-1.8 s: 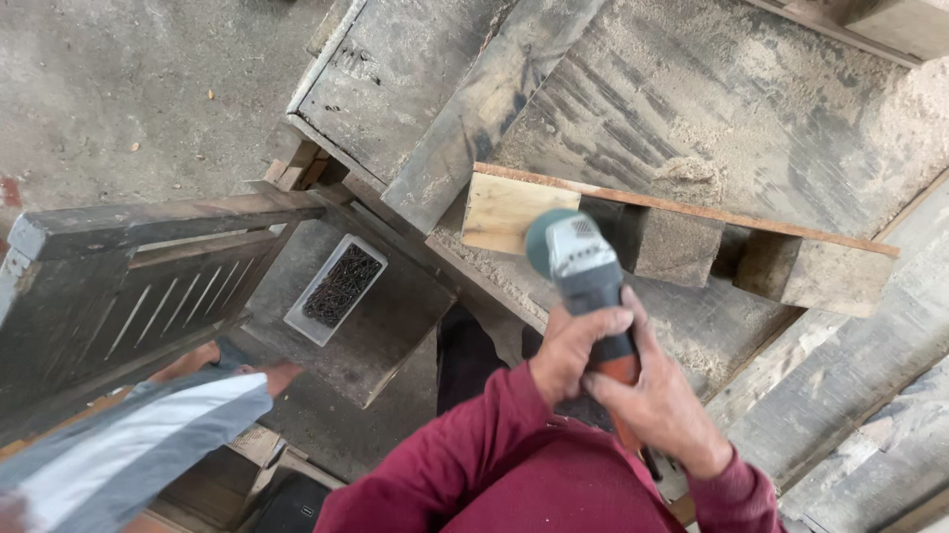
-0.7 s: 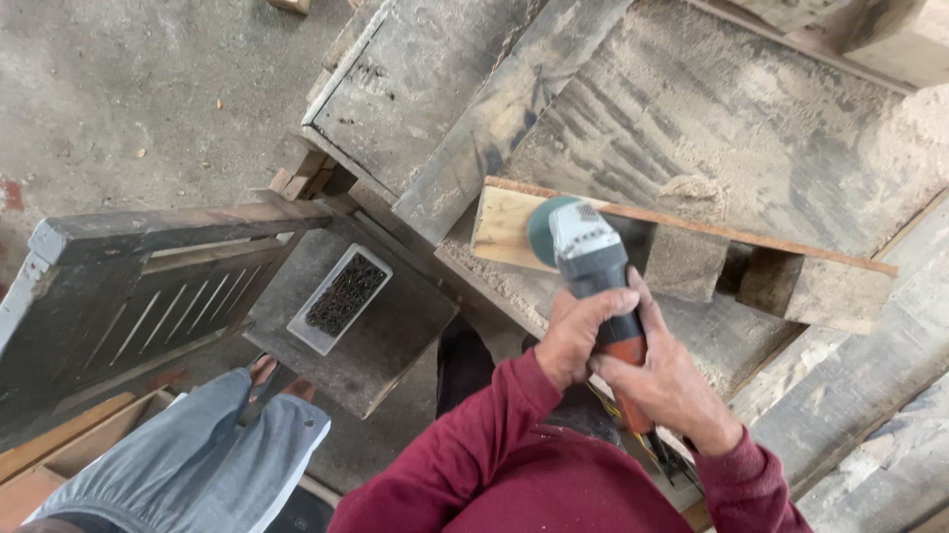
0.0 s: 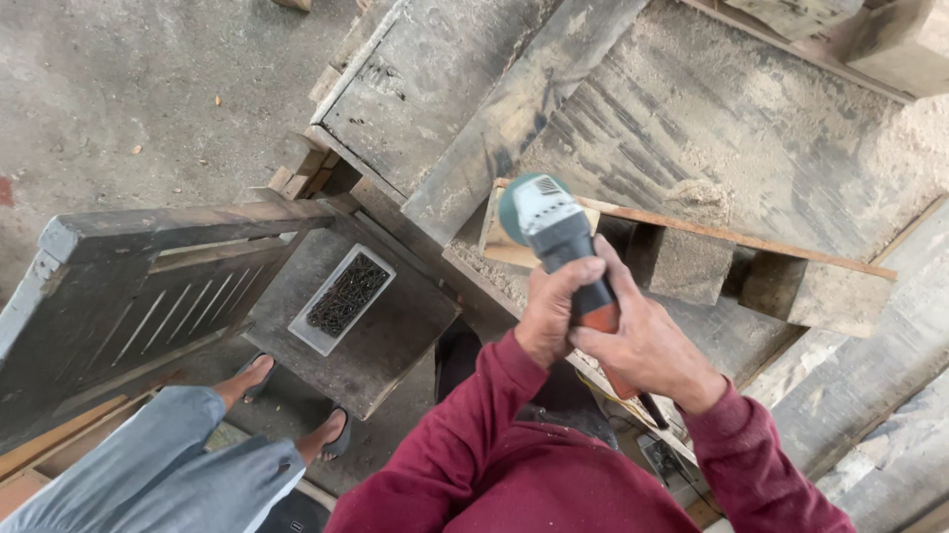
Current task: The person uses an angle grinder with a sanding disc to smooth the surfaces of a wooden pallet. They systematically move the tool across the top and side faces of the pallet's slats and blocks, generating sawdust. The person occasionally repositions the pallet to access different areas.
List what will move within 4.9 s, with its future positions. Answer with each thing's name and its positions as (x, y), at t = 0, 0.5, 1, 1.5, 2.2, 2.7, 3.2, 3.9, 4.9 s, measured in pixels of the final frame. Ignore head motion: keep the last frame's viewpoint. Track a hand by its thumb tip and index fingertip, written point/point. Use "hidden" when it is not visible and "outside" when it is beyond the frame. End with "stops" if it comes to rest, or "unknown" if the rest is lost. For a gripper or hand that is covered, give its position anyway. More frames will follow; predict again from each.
angle grinder with sanding disc: (568, 250) (614, 259) (569, 247) (623, 251) (708, 272) (764, 287) (723, 295) (649, 295) (561, 294)
left hand: (591, 264)/(595, 250) (642, 275)/(648, 263) (594, 250)/(599, 236) (657, 262)/(654, 245) (744, 291)/(740, 277) (804, 310)/(796, 296) (763, 314)/(760, 303) (680, 322)/(677, 307) (585, 317)/(590, 305)
right hand: (577, 335)/(608, 236) (621, 346)/(660, 250) (597, 329)/(605, 219) (643, 334)/(665, 230) (703, 352)/(749, 269) (760, 364)/(812, 284) (728, 375)/(762, 283) (644, 380)/(691, 301) (555, 377)/(607, 295)

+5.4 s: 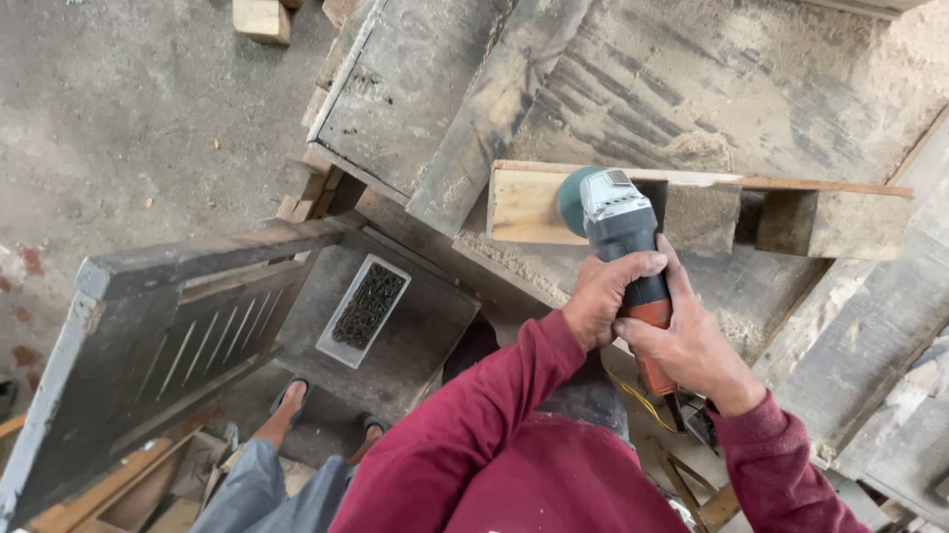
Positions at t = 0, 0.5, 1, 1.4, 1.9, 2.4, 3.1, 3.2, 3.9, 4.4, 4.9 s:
angle grinder with sanding disc: (624, 243) (591, 245) (588, 245) (575, 225) (666, 235) (736, 307) (741, 278) (736, 255) (747, 272) (744, 271) (739, 250)
left hand: (653, 263)/(656, 258) (620, 252)/(617, 236) (617, 244)/(608, 226) (598, 225)/(594, 211) (707, 241)/(683, 221) (776, 323)/(759, 299) (779, 294)/(764, 275) (771, 274)/(763, 262) (782, 279)/(762, 258) (780, 282)/(765, 261) (784, 264)/(762, 248)
right hand: (630, 327)/(669, 242) (637, 318)/(625, 218) (641, 313)/(611, 208) (634, 293)/(611, 191) (709, 300)/(702, 200) (760, 380)/(765, 290) (754, 354)/(779, 268) (752, 334)/(780, 250) (781, 343)/(780, 244) (778, 343)/(776, 247) (763, 324)/(777, 235)

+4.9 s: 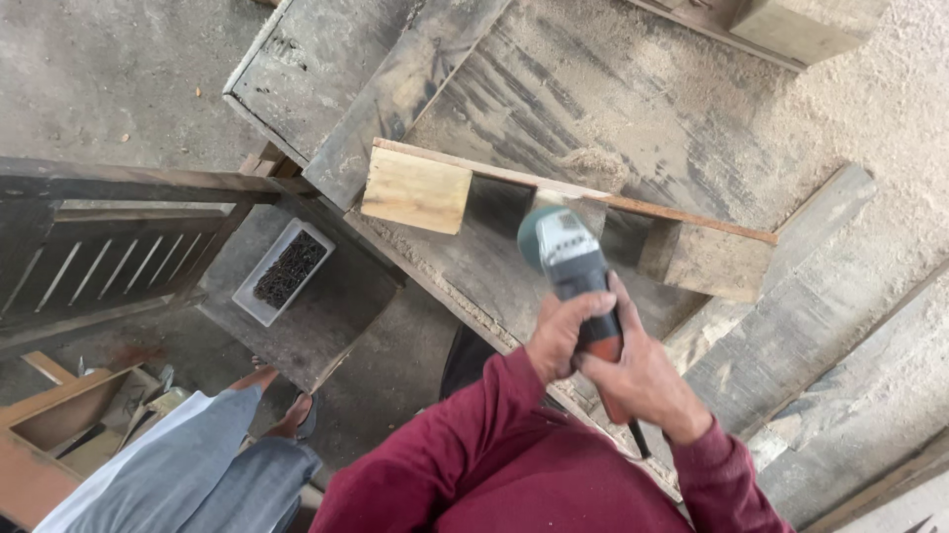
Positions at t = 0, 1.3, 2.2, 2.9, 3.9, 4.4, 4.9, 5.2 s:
angle grinder with sanding disc: (580, 281) (689, 272) (766, 289) (682, 269) (624, 277) (616, 281) (605, 310) (601, 308)
left hand: (607, 302)/(606, 284) (718, 296)/(716, 285) (789, 315)/(786, 306) (710, 293)/(704, 281) (655, 300)/(650, 284) (642, 307)/(643, 296) (637, 335)/(632, 316) (629, 338)/(629, 324)
right hand: (582, 359)/(628, 275) (674, 346)/(735, 276) (743, 359)/(814, 293) (675, 347)/(724, 272) (618, 357)/(668, 284) (613, 364)/(658, 283) (604, 389)/(650, 304) (600, 396)/(642, 316)

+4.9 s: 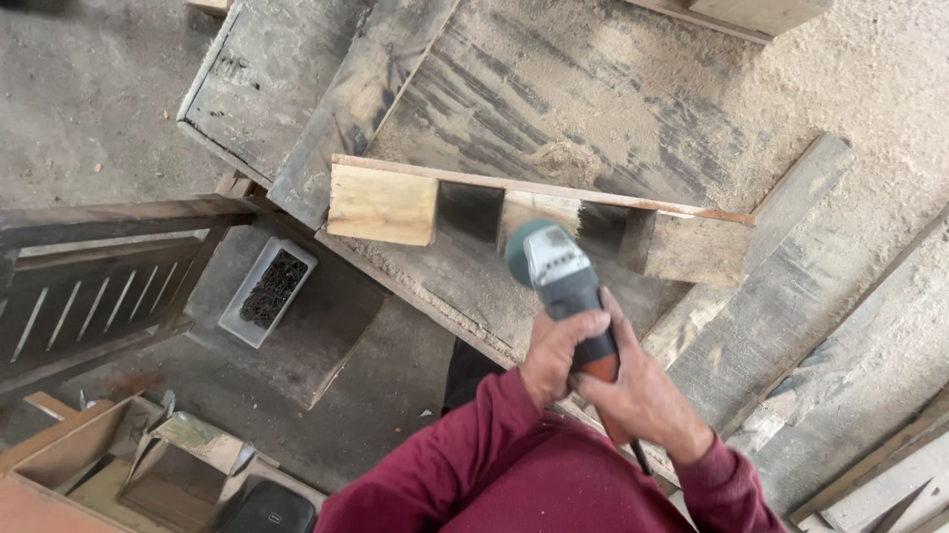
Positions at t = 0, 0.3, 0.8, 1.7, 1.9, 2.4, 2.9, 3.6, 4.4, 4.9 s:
angle grinder with sanding disc: (571, 299) (567, 297) (548, 324) (547, 339) (550, 344) (616, 331) (600, 321) (595, 277) (569, 275) (630, 285)
left hand: (601, 322)/(599, 302) (595, 326)/(597, 310) (571, 341)/(571, 319) (572, 365)/(570, 337) (575, 364)/(577, 338) (644, 360)/(643, 342) (631, 342)/(628, 325) (622, 309)/(625, 294) (591, 296)/(593, 279) (672, 311)/(648, 289)
right hand: (577, 379)/(619, 286) (574, 386)/(613, 300) (561, 403)/(583, 303) (559, 418)/(586, 327) (561, 418)/(589, 325) (615, 412)/(660, 330) (600, 398)/(640, 306) (592, 364)/(641, 286) (576, 357)/(614, 268) (629, 361)/(649, 300)

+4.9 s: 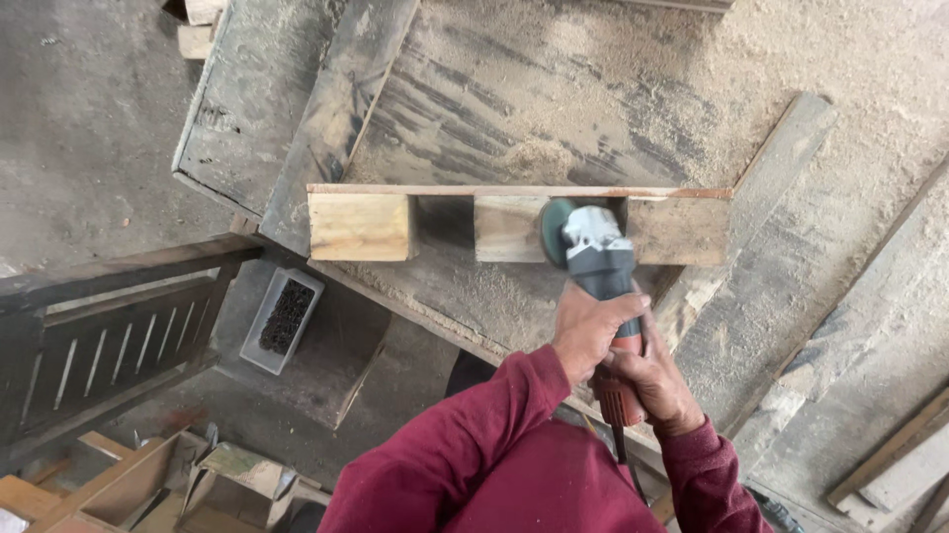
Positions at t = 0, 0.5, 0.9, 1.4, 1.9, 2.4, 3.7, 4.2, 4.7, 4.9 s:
angle grinder with sanding disc: (602, 277) (614, 311) (565, 330) (666, 328) (690, 266) (690, 257) (771, 236) (818, 234) (825, 213) (781, 205)
left hand: (642, 299)/(619, 279) (653, 339)/(646, 324) (586, 352)/(589, 325) (696, 355)/(695, 338) (720, 285)/(720, 277) (720, 281)/(719, 273) (801, 253)/(796, 246) (855, 250)/(847, 244) (865, 224)/(866, 218) (818, 222)/(817, 215)
right hand: (608, 354)/(629, 289) (615, 397)/(642, 309) (575, 413)/(600, 313) (656, 406)/(710, 330) (682, 350)/(737, 272) (677, 341)/(734, 271) (763, 312)/(812, 232) (808, 303)/(867, 227) (843, 293)/(865, 201) (811, 283)/(825, 178)

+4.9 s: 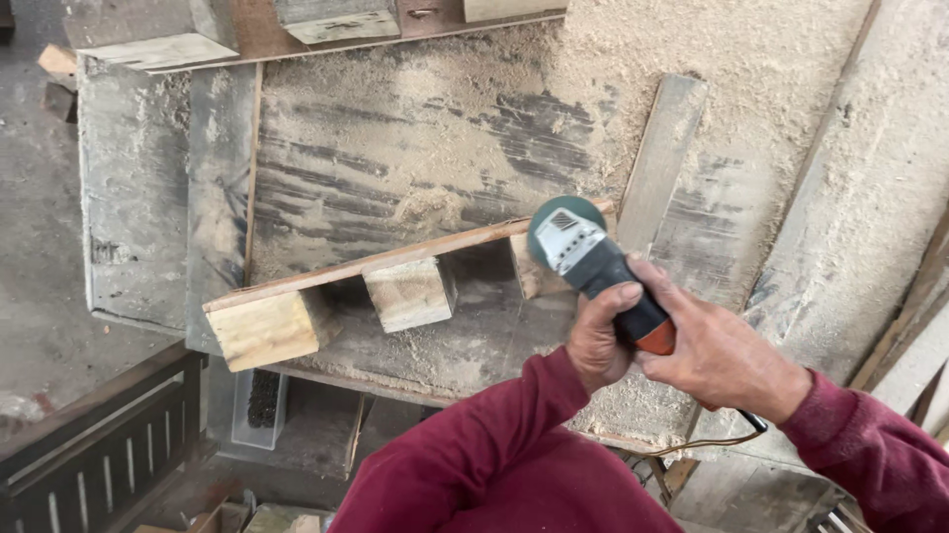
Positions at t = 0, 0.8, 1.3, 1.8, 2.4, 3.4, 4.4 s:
angle grinder with sanding disc: (601, 274) (666, 273) (701, 277) (585, 302) (548, 305) (584, 317) (671, 290)
left hand: (633, 291)/(646, 269) (700, 291)/(706, 274) (734, 295)/(735, 277) (615, 321)/(619, 302) (573, 323)/(586, 303) (611, 336)/(619, 318) (702, 315)/(703, 302)
right hand: (635, 357)/(635, 240) (690, 356)/(702, 249) (701, 360)/(751, 265) (597, 390)/(630, 284) (567, 389)/(590, 286) (594, 400)/(623, 297) (662, 369)/(721, 288)

